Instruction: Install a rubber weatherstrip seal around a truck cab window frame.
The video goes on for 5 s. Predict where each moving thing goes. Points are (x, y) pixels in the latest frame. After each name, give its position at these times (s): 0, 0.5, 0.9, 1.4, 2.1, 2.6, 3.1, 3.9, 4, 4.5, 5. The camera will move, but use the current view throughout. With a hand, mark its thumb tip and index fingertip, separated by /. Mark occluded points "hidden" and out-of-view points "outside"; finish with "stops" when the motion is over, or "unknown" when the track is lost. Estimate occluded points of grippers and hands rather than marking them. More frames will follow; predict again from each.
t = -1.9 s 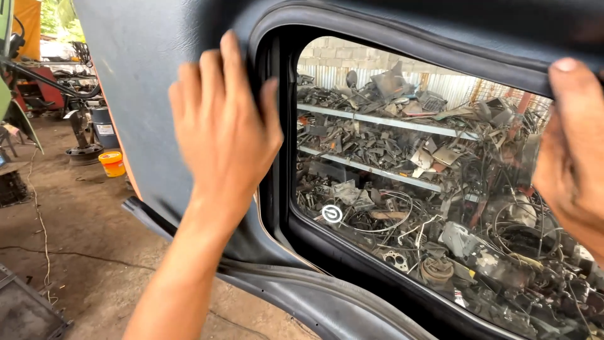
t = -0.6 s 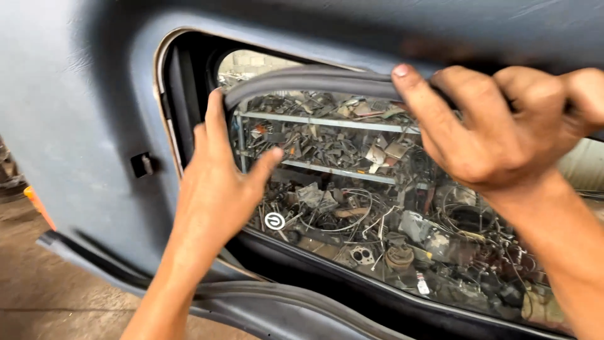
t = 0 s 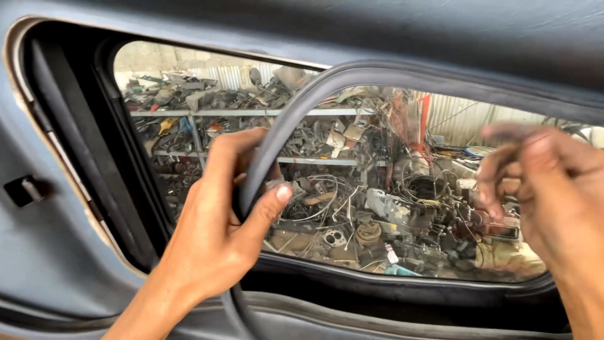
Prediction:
dark gray rubber weatherstrip seal: (344, 76) (362, 71) (347, 71) (319, 74) (285, 63) (264, 50) (234, 49) (179, 34) (176, 36) (169, 30) (165, 20)
left hand: (285, 186)/(269, 135) (312, 90)/(304, 74) (324, 93)/(313, 92) (304, 91)/(266, 113) (259, 73)/(217, 93) (241, 58)/(205, 66) (216, 82)/(144, 56) (200, 42)/(175, 54) (199, 45)/(168, 57) (152, 73)/(178, 91) (130, 41)/(159, 50)
right hand: (514, 144)/(482, 143) (576, 107)/(522, 139) (423, 113)/(437, 83) (357, 106)/(363, 76) (341, 93)/(354, 68) (298, 74)/(320, 49) (295, 84)/(306, 50) (238, 55)/(236, 20) (225, 61)/(233, 18) (221, 57)/(234, 24) (225, 59)/(238, 23)

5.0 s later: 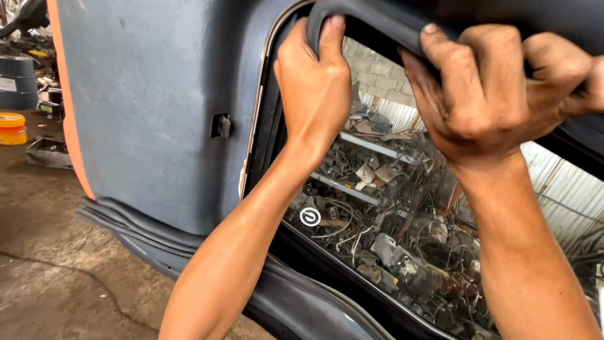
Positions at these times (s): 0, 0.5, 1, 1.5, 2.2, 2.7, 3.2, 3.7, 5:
dark gray rubber weatherstrip seal: (373, 13) (321, 14) outside (287, 22) outside (304, 11) (294, 12) (274, 40) (289, 47)
left hand: (332, 18)/(335, 32) (339, 9)/(346, 24) (300, 45)/(338, 62) (304, 28)/(334, 41) (289, 15)/(336, 31) (285, 56)/(328, 66) (277, 44)/(320, 56) (279, 148)/(279, 143) (294, 82)/(260, 85)
right hand: (410, 62)/(439, 38) (390, 24)/outside (383, 23)/(388, 1) (376, 20)/outside (381, 6)/outside outside outside outside (316, 10)/outside

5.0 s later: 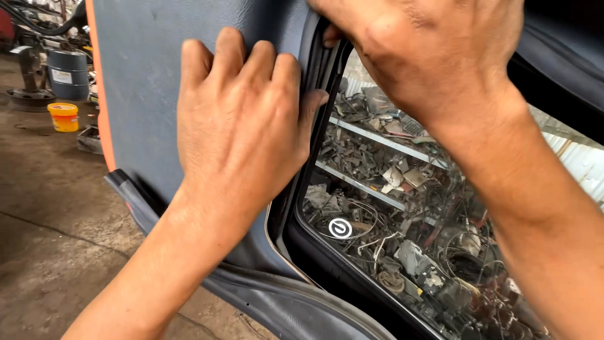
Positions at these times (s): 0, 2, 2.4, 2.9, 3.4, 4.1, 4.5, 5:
dark gray rubber weatherstrip seal: (312, 52) (272, 63) (286, 73) (270, 73) (292, 293) (331, 324) (354, 335) (365, 310)
left hand: (316, 90)/(277, 93) (274, 98)/(255, 99) (280, 95)/(262, 89) (270, 122)/(242, 109) (194, 280)/(236, 252) (251, 259)/(292, 231) (341, 273)/(328, 273) (340, 263)/(320, 258)
right hand: (345, 10)/outside (321, 53)/(341, 51) (318, 47)/(320, 49) (307, 39)/(290, 35) outside/(386, 313) outside outside outside/(396, 309)

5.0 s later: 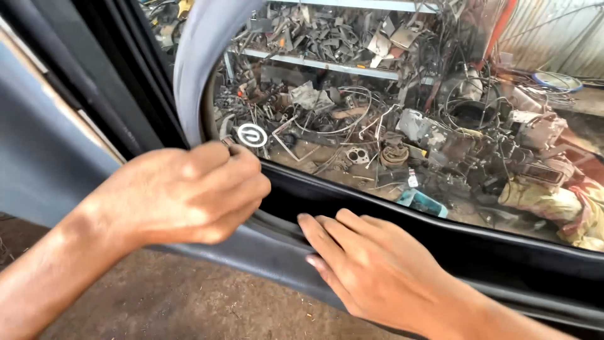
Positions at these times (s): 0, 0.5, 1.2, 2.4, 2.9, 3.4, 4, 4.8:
dark gray rubber weatherstrip seal: (274, 225) (223, 199) (191, 207) (166, 119) (176, 205) (222, 96) (228, 109) (216, 149)
left hand: (241, 188)/(212, 192) (144, 192)/(179, 167) (135, 132)/(78, 100) (149, 153)/(115, 134) (143, 135)/(65, 108) (191, 142)/(169, 121) (166, 154)/(147, 132) (148, 143)/(147, 146)
right hand: (312, 262)/(301, 213) (275, 245)/(276, 205) (242, 244)/(241, 201) (227, 228)/(240, 218) (213, 225)/(214, 198) (193, 207)/(195, 193) (220, 197)/(226, 184) (155, 228)/(156, 199)

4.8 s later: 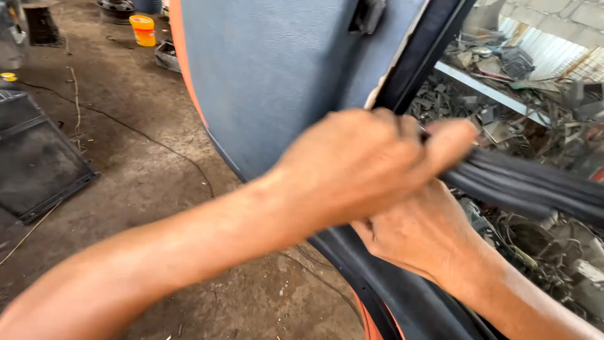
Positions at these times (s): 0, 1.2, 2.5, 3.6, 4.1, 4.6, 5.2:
dark gray rubber weatherstrip seal: (491, 178) (433, 71) (438, 74) (406, 82) (410, 85) (418, 83) (410, 65)
left hand: (415, 135)/(423, 140) (394, 114)/(382, 95) (404, 119)/(386, 98) (397, 119)/(372, 92) (396, 126)/(373, 101) (398, 127)/(376, 99) (395, 108)/(371, 83)
right hand: (347, 203)/(360, 179) outside outside (466, 26)/outside outside outside (493, 1)/outside

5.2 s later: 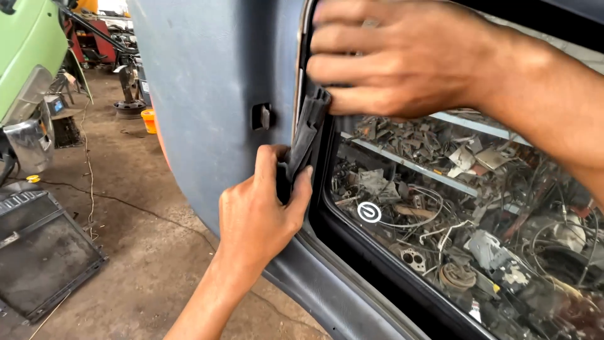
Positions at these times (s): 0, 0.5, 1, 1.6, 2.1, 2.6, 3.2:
dark gray rubber weatherstrip seal: (304, 142) (315, 116) (317, 112) (305, 121) (305, 132) (303, 142) (305, 118)
left hand: (306, 171)/(284, 156) (324, 137)/(290, 127) (325, 130)/(301, 85) (305, 174)/(292, 142) (319, 190)/(317, 184) (391, 248)/(358, 256) (365, 192)/(333, 200)
right hand: (340, 97)/(349, 89) (327, 77)/(335, 60) (350, 61)/(355, 67) (326, 74)/(294, 63) (307, 92)/(318, 87) (306, 114)/(341, 89) (331, 96)/(326, 71)

